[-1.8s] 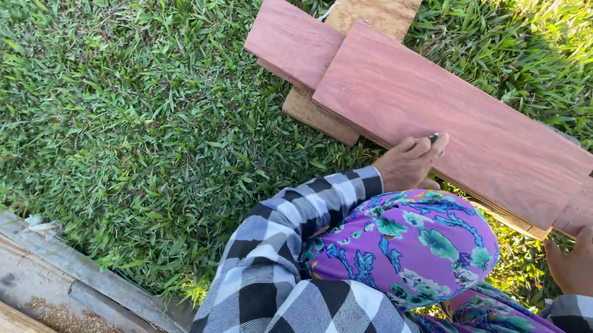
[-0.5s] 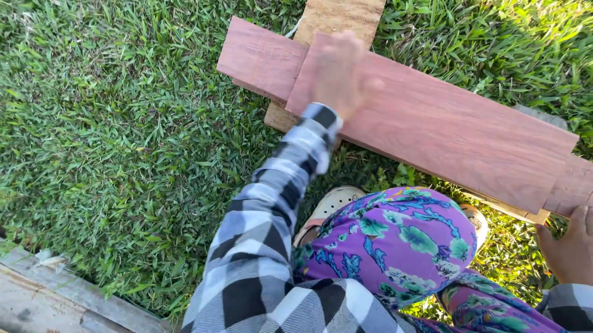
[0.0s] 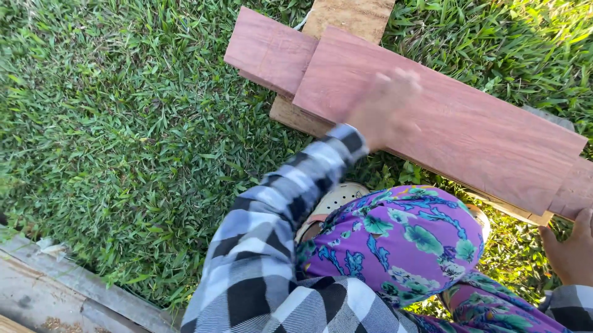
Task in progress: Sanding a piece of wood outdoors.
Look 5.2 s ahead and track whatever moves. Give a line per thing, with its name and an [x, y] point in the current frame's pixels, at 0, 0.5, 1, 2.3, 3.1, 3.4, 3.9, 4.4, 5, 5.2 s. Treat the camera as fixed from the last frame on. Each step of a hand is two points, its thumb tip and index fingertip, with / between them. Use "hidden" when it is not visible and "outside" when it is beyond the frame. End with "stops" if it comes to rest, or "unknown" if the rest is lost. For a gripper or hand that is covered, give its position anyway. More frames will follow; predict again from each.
small dark folded sandpaper: hidden hidden hidden [479, 141] [499, 174] [507, 186] [460, 150] [415, 114] [381, 97] [370, 92]
left hand: [416, 131]/[418, 85] [463, 142]/[465, 88] [413, 93]/[385, 45] [453, 171]/[484, 136] [512, 214]/[557, 184] [462, 216]/[508, 186] [466, 220]/[519, 197] [393, 164]/[415, 121] [382, 139]/[381, 96] [385, 133]/[377, 90]
right hand: [542, 228]/[588, 218] [546, 229]/outside [537, 227]/[583, 218] [552, 224]/outside [549, 224]/outside [544, 223]/[592, 203] [543, 223]/[592, 205] [550, 232]/outside [552, 280]/outside [560, 267]/outside

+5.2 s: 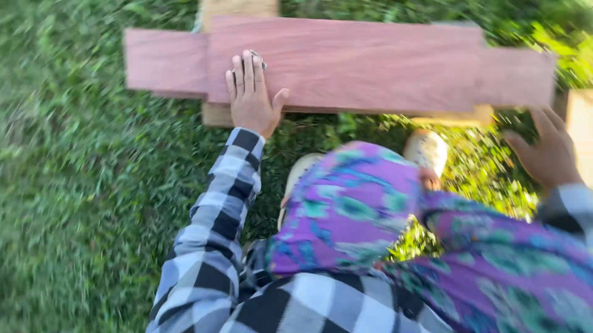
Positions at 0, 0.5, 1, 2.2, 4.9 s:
small dark folded sandpaper: [258, 62] [242, 63] [243, 59] hidden [202, 37]
left hand: [292, 93]/[263, 57] [264, 93]/[237, 58] [267, 90]/[239, 52] [279, 70]/[248, 29] [242, 70]/[200, 39]
right hand: [505, 137]/[531, 115] [482, 112]/[500, 89] [486, 114]/[497, 92] [441, 93]/[459, 65] [439, 96]/[443, 89]

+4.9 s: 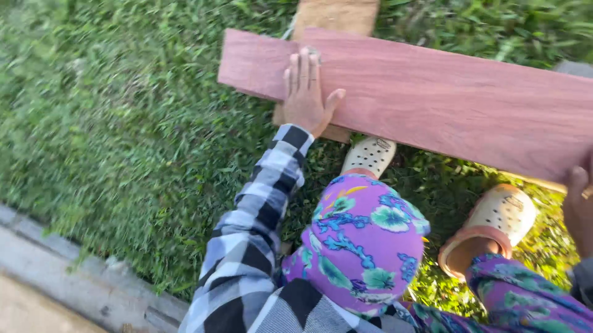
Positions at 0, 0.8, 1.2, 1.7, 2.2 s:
small dark folded sandpaper: [313, 56] [445, 123] [520, 162] [590, 155] [590, 155]
left hand: [343, 95]/[311, 58] [453, 185]/[513, 157] [466, 188]/[536, 171] [522, 149]/[571, 105] [543, 82]/[532, 62]
right hand: [573, 173]/[581, 167] outside outside outside outside

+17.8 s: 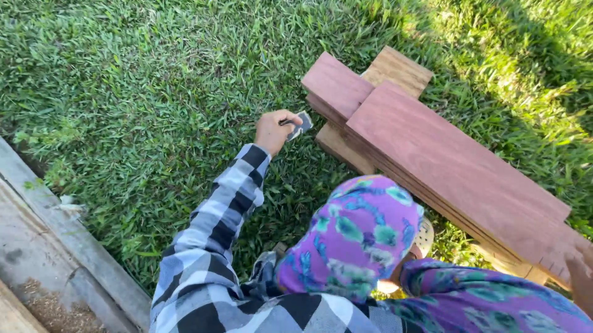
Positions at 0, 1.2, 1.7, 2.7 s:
small dark folded sandpaper: [298, 125] [330, 84] [331, 82] [360, 111]
left hand: [292, 129]/[299, 122] [330, 93]/[329, 83] [331, 92]/[329, 81] [359, 112]/[352, 111]

